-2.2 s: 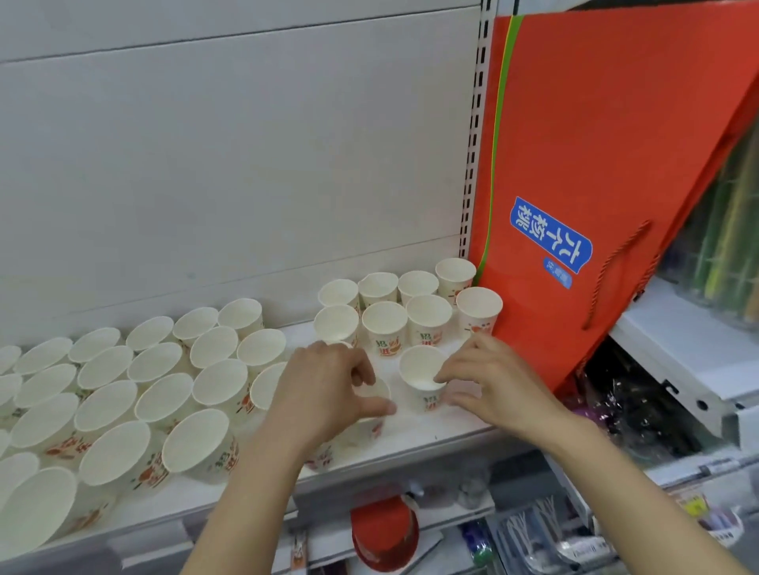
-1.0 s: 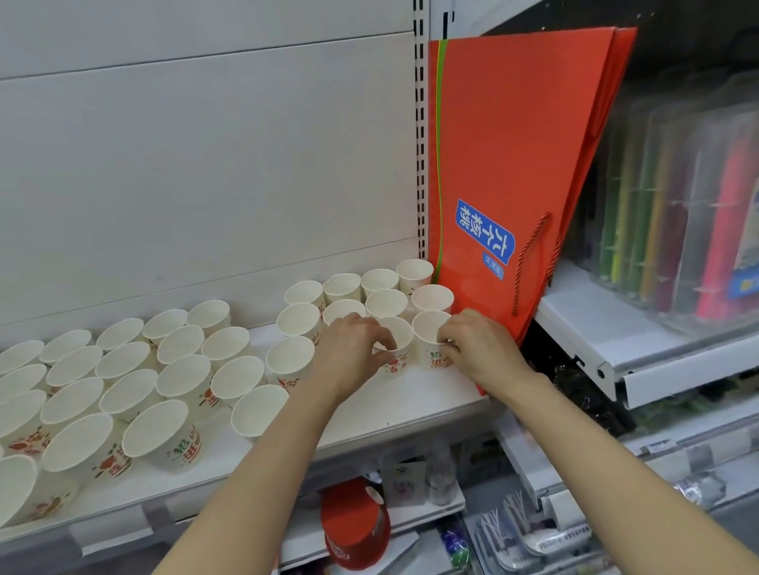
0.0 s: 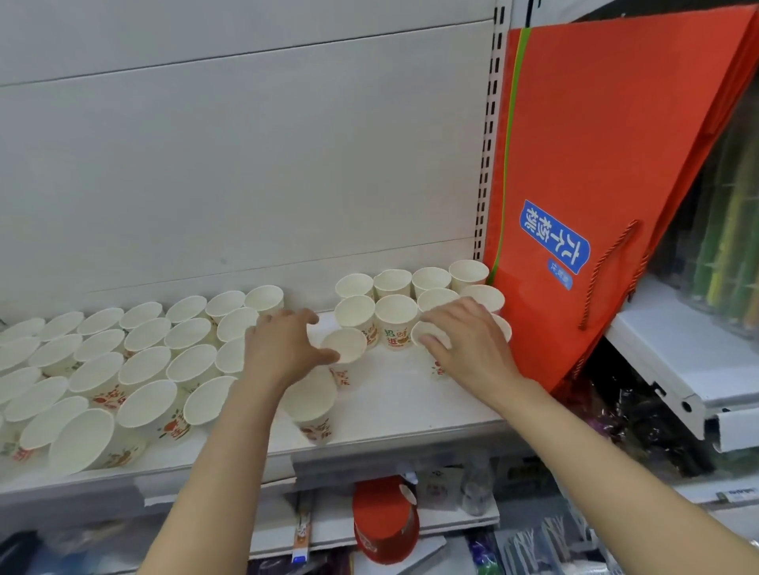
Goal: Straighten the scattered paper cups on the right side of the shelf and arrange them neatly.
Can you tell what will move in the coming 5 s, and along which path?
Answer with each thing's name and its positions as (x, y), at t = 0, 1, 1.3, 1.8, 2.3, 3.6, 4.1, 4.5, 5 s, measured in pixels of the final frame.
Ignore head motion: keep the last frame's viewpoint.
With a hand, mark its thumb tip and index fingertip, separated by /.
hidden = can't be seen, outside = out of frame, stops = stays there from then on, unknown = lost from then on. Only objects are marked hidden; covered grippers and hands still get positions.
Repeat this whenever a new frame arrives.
white printed paper cup: (344, 354) (379, 357) (385, 355) (382, 352) (382, 353) (389, 345) stops
white printed paper cup: (311, 405) (329, 377) (331, 369) (337, 364) (337, 359) stops
white printed paper cup: (284, 363) (284, 363) (284, 363) hidden hidden (442, 373) (502, 385) (508, 378) (508, 378)
white printed paper cup: (211, 403) (211, 403) (211, 403) (211, 403) (211, 403) (336, 399) (446, 385) (458, 386) (459, 379)
left hand: (338, 353)/(316, 319) (338, 380)/(339, 375) (333, 368)/(338, 365) (339, 366)/(341, 351) (338, 362)/(343, 353) (324, 382)/(327, 378) (439, 392)/(433, 385) (456, 389)/(450, 386) (314, 366)/(315, 362)
right hand: (422, 337)/(423, 318) (391, 368)/(391, 372) (407, 372)/(400, 372) (372, 368)/(386, 364) (384, 368)/(386, 355) (463, 380)/(460, 373) (540, 399)/(525, 394) (514, 400)/(518, 393) (446, 376)/(452, 364)

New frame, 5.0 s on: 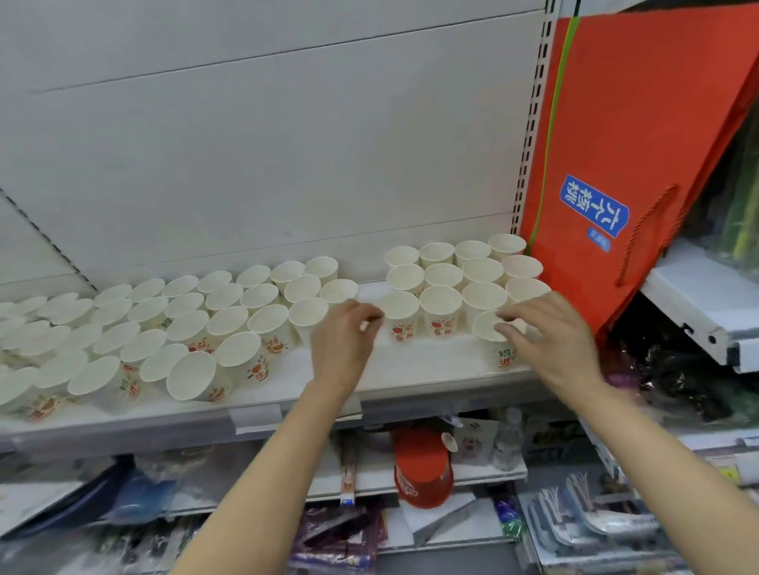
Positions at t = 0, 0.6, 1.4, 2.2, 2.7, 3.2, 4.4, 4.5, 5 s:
white printed paper cup: (339, 293) (338, 301) (448, 340) (451, 343) stops
white printed paper cup: (308, 317) (306, 319) (400, 344) (407, 348) stops
white printed paper cup: (321, 269) (321, 269) (321, 269) (321, 269) (321, 269) (320, 270) (362, 272) (359, 273) (357, 264)
white printed paper cup: (302, 289) (302, 289) (302, 289) (302, 289) (307, 294) (306, 297) (328, 276) stops
left hand: (379, 319)/(380, 316) (290, 319)/(288, 319) (395, 356)/(389, 354) (411, 362)/(405, 345) (308, 298)/(310, 286) (307, 289)/(302, 284) (328, 277)/(331, 269) (306, 269)/(311, 262) (254, 288)/(254, 289)
right hand: (498, 324)/(503, 314) (353, 311)/(345, 302) (451, 352)/(454, 348) (444, 353)/(446, 346) (392, 296)/(393, 295) (337, 273)/(326, 266) (366, 271)/(368, 272) (356, 268)/(359, 266) (280, 330)/(277, 324)

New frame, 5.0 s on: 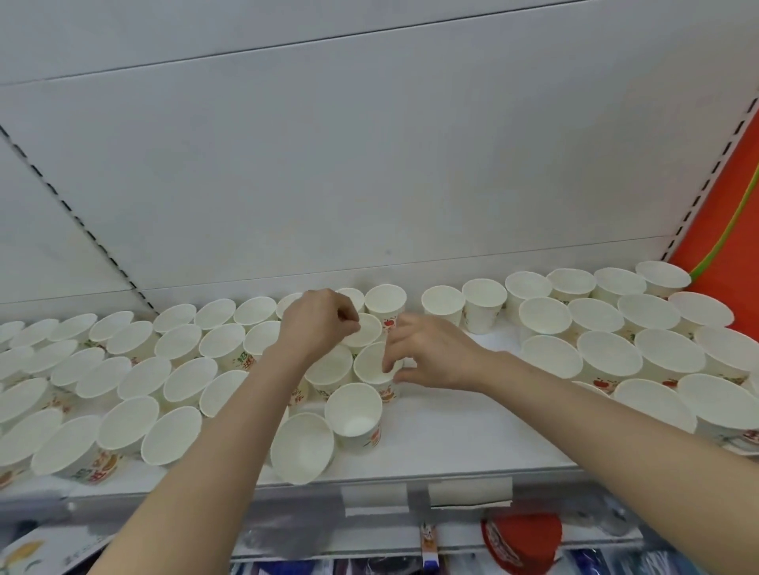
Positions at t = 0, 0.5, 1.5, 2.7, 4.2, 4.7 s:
white printed paper cup: (377, 370) (465, 344) (481, 337) hidden hidden (488, 332)
white printed paper cup: (364, 333) (369, 339) (441, 347) (436, 339) stops
white printed paper cup: (349, 300) (349, 300) (349, 300) (353, 314) stops
left hand: (354, 322)/(354, 321) (379, 348)/(365, 343) (435, 354)/(436, 350) (349, 306)/(354, 306) (321, 315)/(326, 315) (309, 528)/(302, 472)
right hand: (397, 380)/(392, 372) (483, 334)/(478, 336) (492, 343)/(491, 344) (390, 314)/(394, 311) (383, 313)/(377, 313) (373, 437)/(370, 425)

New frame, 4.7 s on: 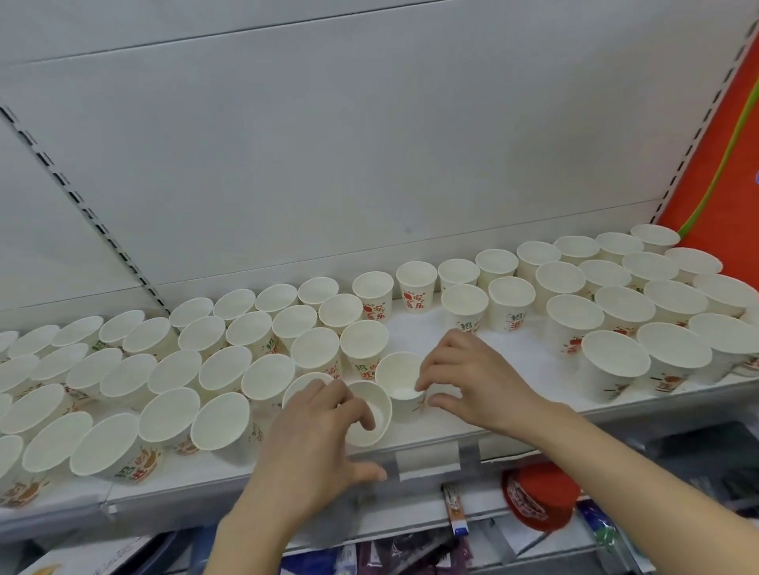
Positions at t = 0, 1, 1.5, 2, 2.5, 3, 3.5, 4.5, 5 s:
white printed paper cup: (402, 383) (522, 338) (540, 335) stops
white printed paper cup: (366, 414) (481, 352) (495, 341) stops
left hand: (384, 486)/(365, 438) (485, 362)/(480, 352) (522, 268)/(523, 270) (527, 270)/(518, 264) (544, 260)/(535, 257) (650, 361)/(588, 307) (542, 259)/(531, 261) (564, 323)/(573, 313) (579, 323)/(583, 315)
right hand: (424, 401)/(420, 389) (526, 342)/(523, 342) (598, 253)/(588, 251) (574, 262)/(566, 262) (591, 262)/(583, 264) (639, 334)/(620, 294) (616, 254)/(608, 254) (630, 290)/(630, 290) (620, 306)/(624, 311)

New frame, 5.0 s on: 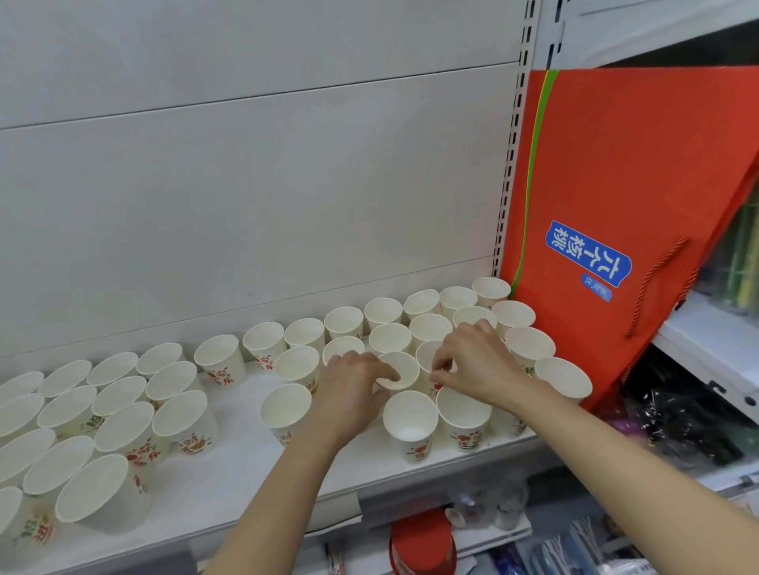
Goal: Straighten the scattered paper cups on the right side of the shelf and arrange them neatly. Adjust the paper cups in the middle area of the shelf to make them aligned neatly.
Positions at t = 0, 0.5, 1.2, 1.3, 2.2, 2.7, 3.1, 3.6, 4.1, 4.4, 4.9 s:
white printed paper cup: (341, 400) (341, 400) (342, 399) (347, 394) (354, 387) stops
white printed paper cup: (287, 411) (287, 411) (295, 417) (301, 414) (300, 403) stops
white printed paper cup: (185, 421) (185, 421) (185, 421) (185, 421) (185, 421) (190, 427) (315, 446) (362, 441) (359, 447) (355, 450) (356, 443)
white printed paper cup: (101, 493) (101, 493) (101, 493) (101, 493) (105, 486) (108, 480) (238, 470) (299, 456) (309, 454) (303, 458) (300, 459)
left hand: (392, 383)/(400, 373) (419, 453)/(411, 445) (292, 435)/(291, 426) (296, 428)/(296, 422) (108, 512)/(98, 507) (91, 491)/(102, 486) (235, 468)/(241, 463) (303, 482)/(304, 445) (308, 472)/(306, 466) (292, 472)/(287, 445) (201, 356)/(201, 346)
right hand: (426, 365)/(434, 369) (452, 441)/(462, 431) (352, 407)/(352, 408) (358, 402)/(360, 405) (215, 434)/(212, 424) (189, 436)/(197, 434) (324, 461)/(329, 459) (381, 460)/(375, 458) (365, 471)/(370, 463) (338, 453)/(346, 440) (264, 340)/(263, 338)

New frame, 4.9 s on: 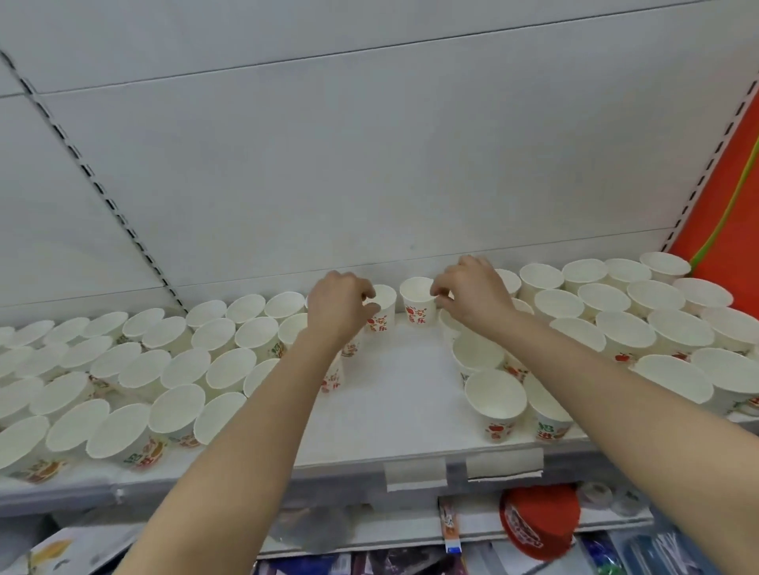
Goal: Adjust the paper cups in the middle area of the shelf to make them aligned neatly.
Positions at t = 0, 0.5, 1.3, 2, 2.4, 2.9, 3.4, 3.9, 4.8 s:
white printed paper cup: (419, 299) (412, 299) (394, 300) stops
white printed paper cup: hidden hidden (340, 325) (407, 328) (416, 332) stops
white printed paper cup: (328, 370) (327, 367) (325, 363) (374, 334) (377, 331) (373, 326) stops
white printed paper cup: (270, 384) (270, 384) (270, 384) (270, 384) (270, 384) (270, 384) (269, 385) (353, 377) (423, 368)
white printed paper cup: (221, 420) (221, 420) (221, 420) (221, 420) (221, 420) (227, 421) (233, 422) (290, 391) (378, 368)
left hand: (375, 300)/(372, 292) (382, 302)/(381, 304) (318, 363)/(318, 362) (370, 332)/(371, 332) (376, 333)/(373, 324) (275, 402)/(264, 383) (214, 432)/(213, 429) (272, 406)/(271, 407) (370, 380)/(370, 371)
right hand: (436, 291)/(433, 290) (415, 299)/(414, 300) (356, 330)/(353, 333) (426, 325)/(416, 332) (434, 326)/(424, 332) (334, 377)/(334, 380) (285, 404)/(282, 391) (355, 386)/(360, 384) (435, 383)/(432, 382)

